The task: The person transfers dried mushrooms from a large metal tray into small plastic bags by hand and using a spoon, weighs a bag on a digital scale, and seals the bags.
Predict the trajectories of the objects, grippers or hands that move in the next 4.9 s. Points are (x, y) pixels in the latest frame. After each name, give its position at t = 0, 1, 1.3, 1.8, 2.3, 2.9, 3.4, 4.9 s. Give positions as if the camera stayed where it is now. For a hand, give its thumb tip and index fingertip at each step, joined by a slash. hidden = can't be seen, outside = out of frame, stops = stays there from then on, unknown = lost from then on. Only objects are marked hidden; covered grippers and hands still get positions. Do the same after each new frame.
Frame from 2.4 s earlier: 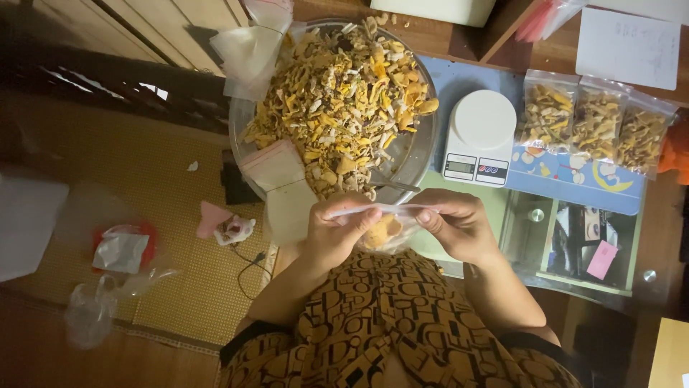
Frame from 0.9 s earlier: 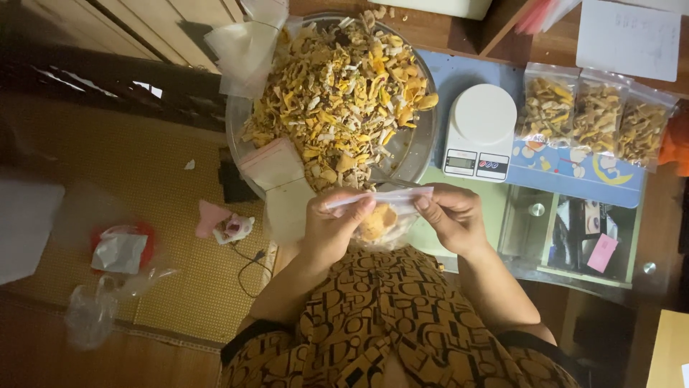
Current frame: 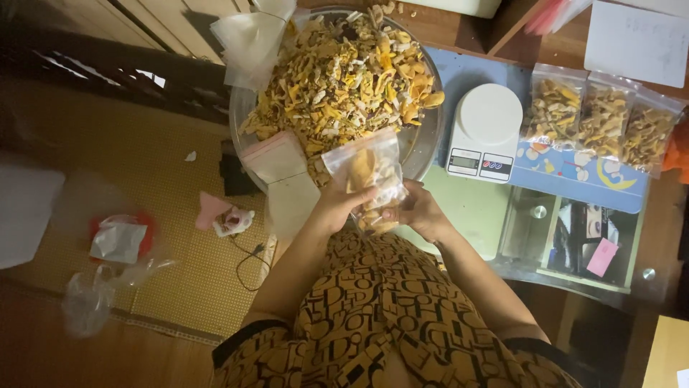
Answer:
filled zip bag of dried mushrooms: (368, 180) (382, 204) (382, 206) (383, 213) (386, 212) (387, 211) (385, 216) (378, 210)
left hand: (393, 196)/(372, 160) (383, 197)/(380, 167) (379, 195)/(380, 184) (379, 201)/(382, 195) (373, 193)/(375, 187) (364, 198)/(365, 191) (377, 201)/(381, 195) (372, 191)/(375, 188)
right hand: (374, 215)/(382, 186) (389, 200)/(394, 193) (398, 198)/(399, 195) (395, 200)/(394, 197) (405, 196)/(405, 195) (408, 194)/(407, 194) (396, 199)/(396, 198) (408, 186)/(413, 187)

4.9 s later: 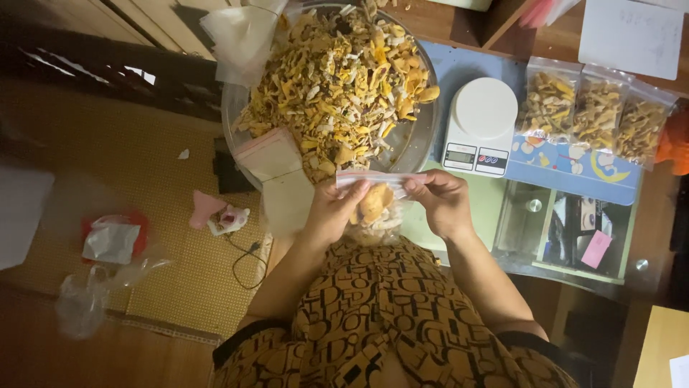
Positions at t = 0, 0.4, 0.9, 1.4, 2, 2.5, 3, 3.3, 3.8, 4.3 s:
filled zip bag of dried mushrooms: (376, 205) (377, 202) (377, 201) (384, 196) (386, 201) (361, 193) (372, 178) (375, 178) (378, 182) (382, 187)
left hand: (370, 186)/(372, 183) (367, 184)/(371, 181) (367, 184)/(369, 179) (367, 186)/(368, 182) (383, 196)/(383, 195) (338, 157)/(338, 161) (390, 189)/(381, 164) (390, 192)/(379, 168) (392, 200)/(383, 176) (369, 168)/(381, 163)
right hand: (406, 180)/(411, 181) (419, 178)/(421, 175) (423, 171)/(424, 175) (402, 190)/(417, 161) (391, 195)/(397, 190) (416, 206)/(417, 177) (385, 206)/(387, 199) (386, 207)/(389, 202) (389, 198)/(393, 184) (396, 202)/(396, 191)

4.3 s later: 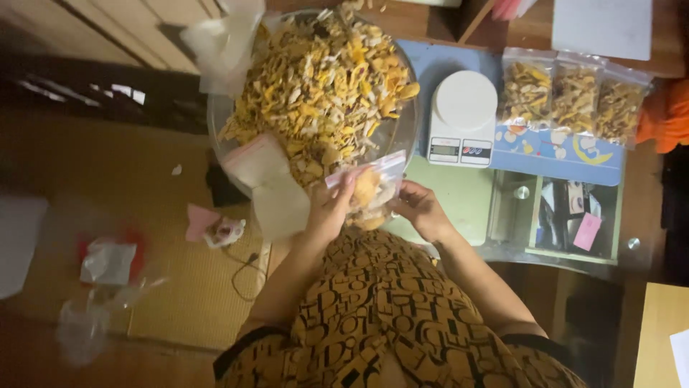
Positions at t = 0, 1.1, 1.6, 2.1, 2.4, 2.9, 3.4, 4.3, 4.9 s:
filled zip bag of dried mushrooms: (369, 191) (638, 111) outside outside outside outside (675, 111) stops
left hand: (354, 173)/(366, 168) (499, 113)/(490, 111) (403, 176)/(413, 181) (407, 184)/(412, 185) (413, 182)/(417, 182) (423, 182)/(423, 185) (423, 181)/(429, 183) (413, 184)/(414, 191) (295, 197)/(290, 197)
right hand: (385, 205)/(384, 193) (557, 161)/(555, 155) (644, 104)/(641, 103) (627, 103)/(622, 103) (631, 99)/(638, 103) (601, 104)/(627, 86) (623, 98)/(662, 80) (625, 142)/(657, 124) (424, 222)/(422, 209)

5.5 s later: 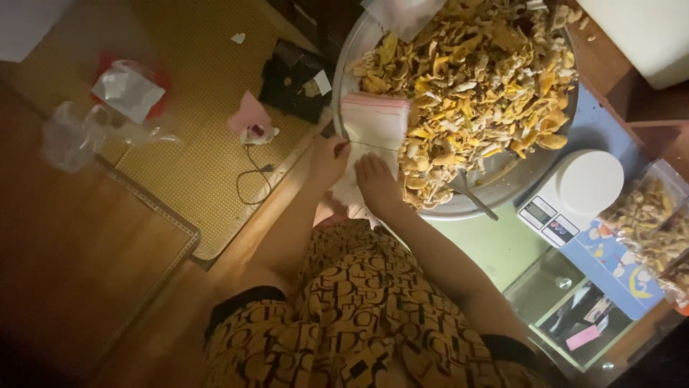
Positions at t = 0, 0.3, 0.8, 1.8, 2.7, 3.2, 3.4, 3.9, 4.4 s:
bundle of empty zip bags: (369, 140) (373, 145) (380, 152) (380, 148) (379, 177) (387, 171) (372, 153) (372, 135) (372, 132)
single clear zip bag: hidden hidden hidden (393, 173) (387, 202) (470, 180) (535, 160) (504, 171) (470, 202)
left hand: (351, 148)/(347, 145) (358, 147)/(354, 146) (367, 149)/(363, 151) (363, 156)/(359, 149) (376, 154)/(368, 148) (367, 166)/(362, 156) (352, 156)/(345, 147) (368, 147)/(350, 127) (455, 198)/(446, 202)
right hand: (364, 188)/(361, 163) (371, 177)/(379, 174) (390, 183)/(394, 178) (405, 180)/(404, 177) (391, 223)/(384, 221) (527, 178)/(533, 179) (605, 185)/(611, 184) (571, 180)/(570, 183) (508, 199)/(512, 197)

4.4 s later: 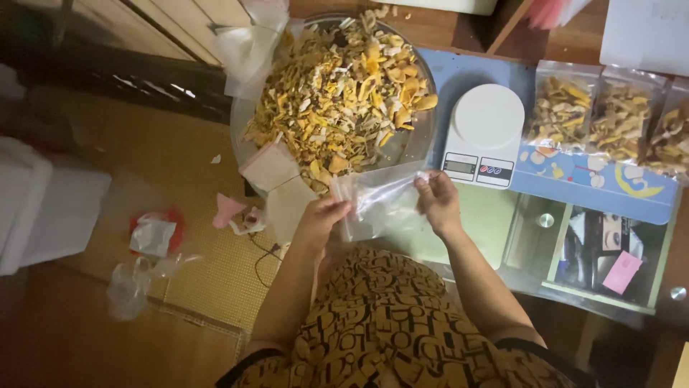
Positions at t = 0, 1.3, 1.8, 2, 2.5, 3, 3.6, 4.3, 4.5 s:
single clear zip bag: (379, 200) (359, 202) (333, 193) (319, 216) (320, 227) (325, 228) (330, 220) (338, 211) (336, 204)
metal spoon: (384, 191) (384, 191) (384, 191) (384, 191) (376, 184) (392, 151) (376, 164) (338, 190) (347, 182)
left hand: (352, 206)/(349, 213) (352, 215)/(348, 211) (348, 222)/(359, 211) (313, 217)/(325, 214) (309, 215)/(317, 209) (312, 217)/(321, 211) (320, 207)/(324, 201) (331, 193)/(332, 185) (320, 194)/(320, 187)
right hand: (420, 178)/(424, 174) (378, 207)/(376, 196) (373, 210)/(368, 197) (382, 199)/(387, 190) (388, 179)/(391, 177) (403, 161)/(403, 156) (394, 159)/(386, 158) (357, 203)/(351, 198) (375, 199)/(373, 198)

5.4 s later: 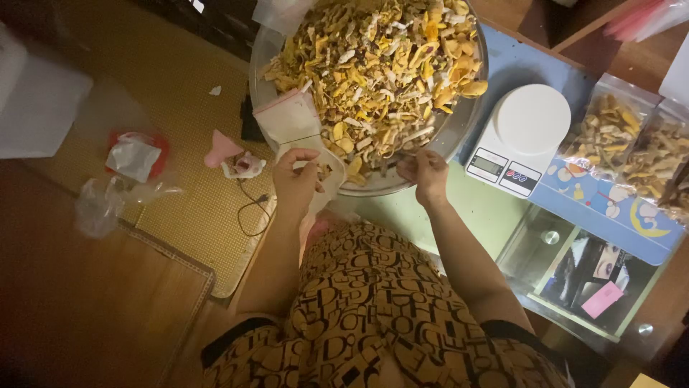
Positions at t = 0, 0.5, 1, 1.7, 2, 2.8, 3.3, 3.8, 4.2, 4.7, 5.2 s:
single clear zip bag: (327, 180) (349, 171) (363, 170) (352, 182) (342, 181) (361, 168) (361, 165) (336, 173) (340, 174) (356, 167) (361, 167)
metal spoon: (388, 162) (409, 136) (388, 144) (450, 135) (425, 134) (427, 126) (387, 145) (407, 156) (406, 134) (421, 120) (367, 146)
left hand: (311, 165)/(316, 156) (340, 153)/(342, 145) (359, 136)/(358, 130) (331, 163)/(336, 152) (323, 171)/(326, 159) (346, 149)/(347, 142) (351, 147)/(349, 135) (315, 165)/(315, 151) (319, 166)/(320, 153) (338, 153)/(339, 142) (348, 150)/(352, 137)
right hand: (416, 151)/(410, 153) (438, 132)/(427, 133) (403, 164)/(399, 155) (459, 146)/(459, 139) (428, 146)/(429, 141) (450, 121)/(439, 123) (413, 168)/(414, 172) (422, 145)/(422, 148) (425, 128)/(420, 128) (451, 115)/(442, 113) (384, 166)/(383, 161)

